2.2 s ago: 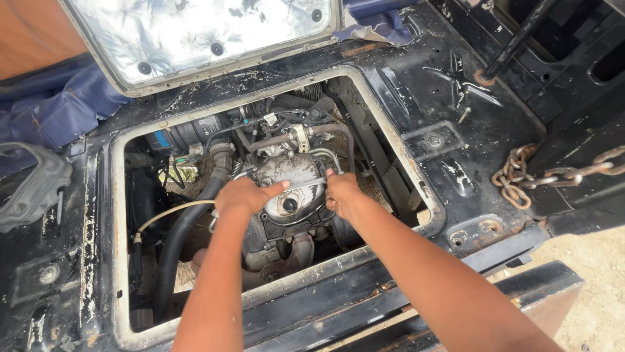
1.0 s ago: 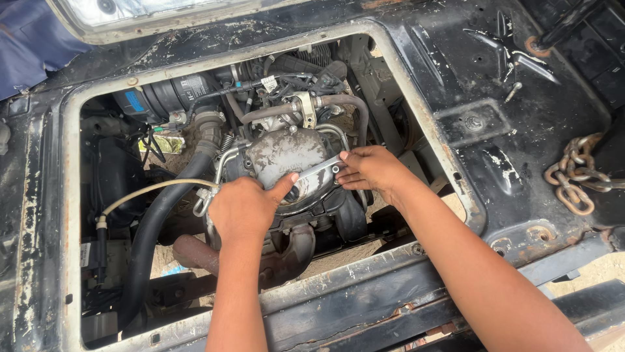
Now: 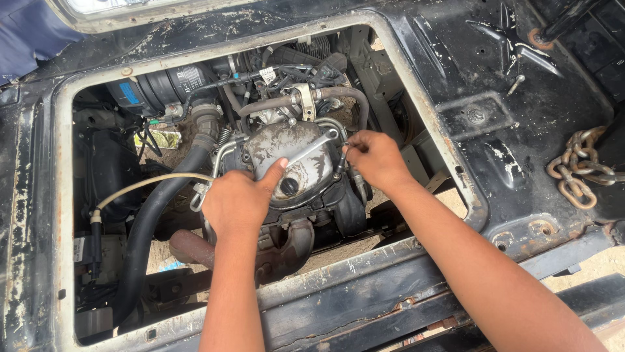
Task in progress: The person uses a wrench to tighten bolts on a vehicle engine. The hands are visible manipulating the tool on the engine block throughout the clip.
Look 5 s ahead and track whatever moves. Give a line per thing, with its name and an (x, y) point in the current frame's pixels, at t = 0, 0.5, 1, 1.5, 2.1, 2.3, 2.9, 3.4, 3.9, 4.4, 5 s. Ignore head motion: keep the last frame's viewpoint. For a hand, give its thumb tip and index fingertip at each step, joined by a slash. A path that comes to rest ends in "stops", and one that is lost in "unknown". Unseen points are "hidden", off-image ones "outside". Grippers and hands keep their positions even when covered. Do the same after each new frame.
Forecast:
silver ring wrench: (289, 161) (280, 159) (279, 159) (279, 159) (291, 177) (290, 177) (295, 187) (311, 203) (312, 202) (329, 207) (331, 204)
small metal socket bit: (345, 150) (345, 155) (345, 153) (342, 155) (342, 158) (341, 159) (341, 159) (342, 162) (339, 161) hidden hidden
left hand: (287, 165)/(256, 195) (277, 161)/(249, 196) (275, 161)/(247, 196) (276, 160)/(247, 196) (287, 178)/(254, 206) (286, 180)/(253, 208) (290, 188)/(256, 219) (309, 206)/(281, 259) (311, 203)/(286, 262) (335, 211)/(309, 257) (341, 210)/(325, 248)
right hand: (346, 152)/(349, 150) (347, 159)/(349, 153) (346, 163)/(347, 154) (344, 163)/(345, 156) (342, 169)/(348, 169) (342, 170)/(347, 168) (342, 170)/(347, 164) (345, 174)/(348, 163) (350, 153)/(342, 158) (344, 152)/(341, 166) (343, 154)/(339, 162)

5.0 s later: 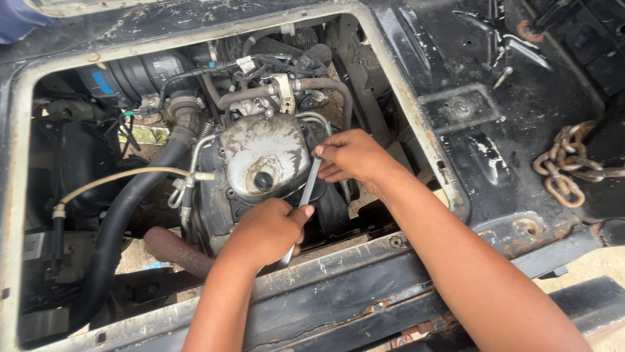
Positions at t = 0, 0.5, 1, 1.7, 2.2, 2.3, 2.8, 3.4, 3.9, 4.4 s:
silver ring wrench: (305, 200) (285, 186) (266, 175) (197, 116) (249, 134) (244, 133) (245, 148) (257, 165) (266, 166) (271, 165)
left hand: (313, 207)/(296, 246) (278, 189)/(264, 216) (262, 172)/(247, 196) (191, 117)/(186, 147) (249, 139)/(222, 149) (247, 140)/(231, 146) (237, 152)/(237, 159) (255, 164)/(230, 186) (266, 164)/(240, 188) (269, 166)/(235, 180)
right hand: (319, 149)/(316, 157) (322, 141)/(318, 150) (327, 149)/(316, 147) (319, 159)/(324, 152) (315, 164)/(321, 155) (314, 164)/(320, 155) (316, 169)/(320, 162) (315, 168)/(321, 162) (315, 168)/(321, 161) (319, 148)/(319, 160)

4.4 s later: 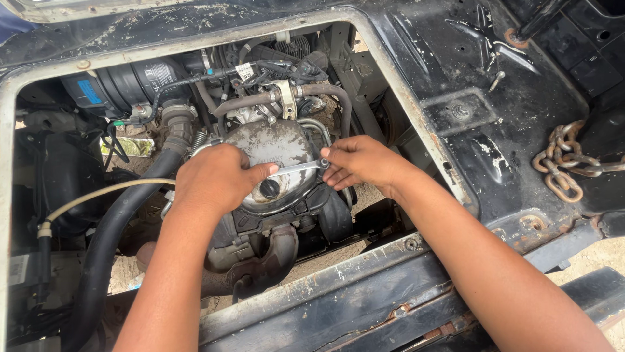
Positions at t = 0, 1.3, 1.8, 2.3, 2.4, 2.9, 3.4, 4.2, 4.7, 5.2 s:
silver ring wrench: (276, 171) (285, 191) (282, 190) (279, 191) (284, 194) (288, 196) (292, 201) (305, 196) (315, 197) (286, 186)
left hand: (277, 173)/(240, 188) (281, 191)/(266, 207) (280, 186)/(263, 200) (281, 185)/(266, 201) (281, 184)/(265, 200) (284, 188)/(270, 208) (289, 195)/(277, 216) (301, 197)/(302, 232) (312, 197)/(311, 224) (284, 182)/(272, 216)
right hand: (325, 153)/(324, 165) (326, 158)/(325, 164) (322, 148)/(327, 182) (326, 142)/(314, 165) (326, 144)/(315, 170) (332, 140)/(324, 167) (328, 140)/(322, 170) (317, 145)/(321, 155) (318, 143)/(324, 155) (326, 147)/(318, 153)

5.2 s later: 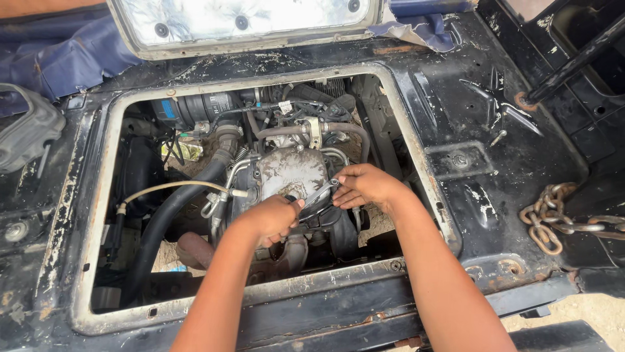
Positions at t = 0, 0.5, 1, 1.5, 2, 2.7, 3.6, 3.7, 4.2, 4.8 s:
silver ring wrench: (305, 205) (305, 199) (299, 196) (312, 194) (292, 178) (267, 152) (274, 157) (275, 157) (276, 159) (289, 187)
left hand: (303, 202)/(290, 226) (303, 204)/(281, 218) (302, 199)/(280, 212) (306, 190)/(284, 198) (287, 174)/(277, 194) (261, 151)/(259, 172) (267, 156)/(264, 175) (268, 156)/(264, 178) (270, 158)/(263, 179) (288, 184)/(269, 198)
right hand: (341, 179)/(335, 182) (337, 189)/(336, 186) (340, 186)/(336, 183) (348, 180)/(339, 187) (332, 174)/(330, 172) (336, 188)/(339, 186) (326, 185)/(332, 185) (331, 182)/(345, 190) (331, 193)/(340, 192) (328, 193)/(337, 189)

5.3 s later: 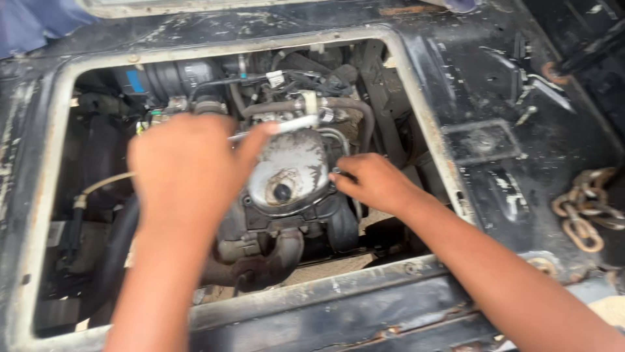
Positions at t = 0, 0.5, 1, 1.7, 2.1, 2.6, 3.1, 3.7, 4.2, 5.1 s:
silver ring wrench: (266, 131) (282, 158) (283, 153) (285, 153) (281, 155) (282, 155) (286, 160) (283, 162) stops
left hand: (265, 139)/(218, 157) (274, 156)/(258, 154) (277, 152)/(257, 143) (281, 152)/(257, 147) (281, 153)/(257, 148) (280, 151)/(258, 146) (282, 155)/(255, 151) (287, 158)/(254, 146) (287, 168)/(243, 170) (275, 164)/(245, 176)
right hand: (333, 180)/(349, 180) (334, 184)/(340, 181) (330, 181)/(339, 179) (336, 179)/(338, 178) (339, 174)/(338, 175) (326, 170)/(339, 191) (329, 171)/(336, 189) (330, 172)/(336, 189) (329, 173)/(343, 190) (335, 160)/(332, 184)

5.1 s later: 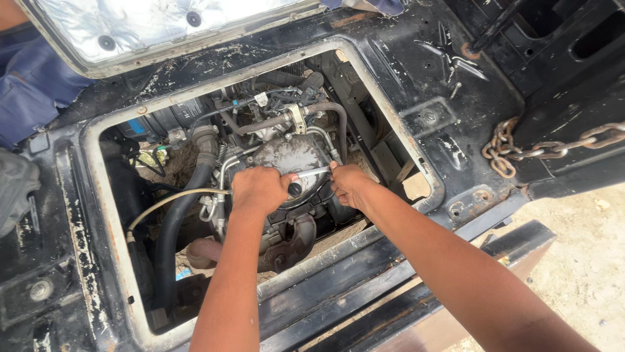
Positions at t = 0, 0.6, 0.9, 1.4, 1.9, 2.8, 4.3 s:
left hand: (295, 176)/(272, 190) (295, 174)/(271, 189) (296, 175)/(276, 191) (285, 189)/(269, 185) (274, 188)/(256, 189) (274, 189)/(260, 193) (294, 199)/(289, 219)
right hand: (330, 160)/(333, 179) (329, 158)/(334, 178) (327, 159)/(332, 178) (331, 162)/(337, 181) (332, 166)/(337, 176) (336, 127)/(337, 136) (310, 93)/(310, 104)

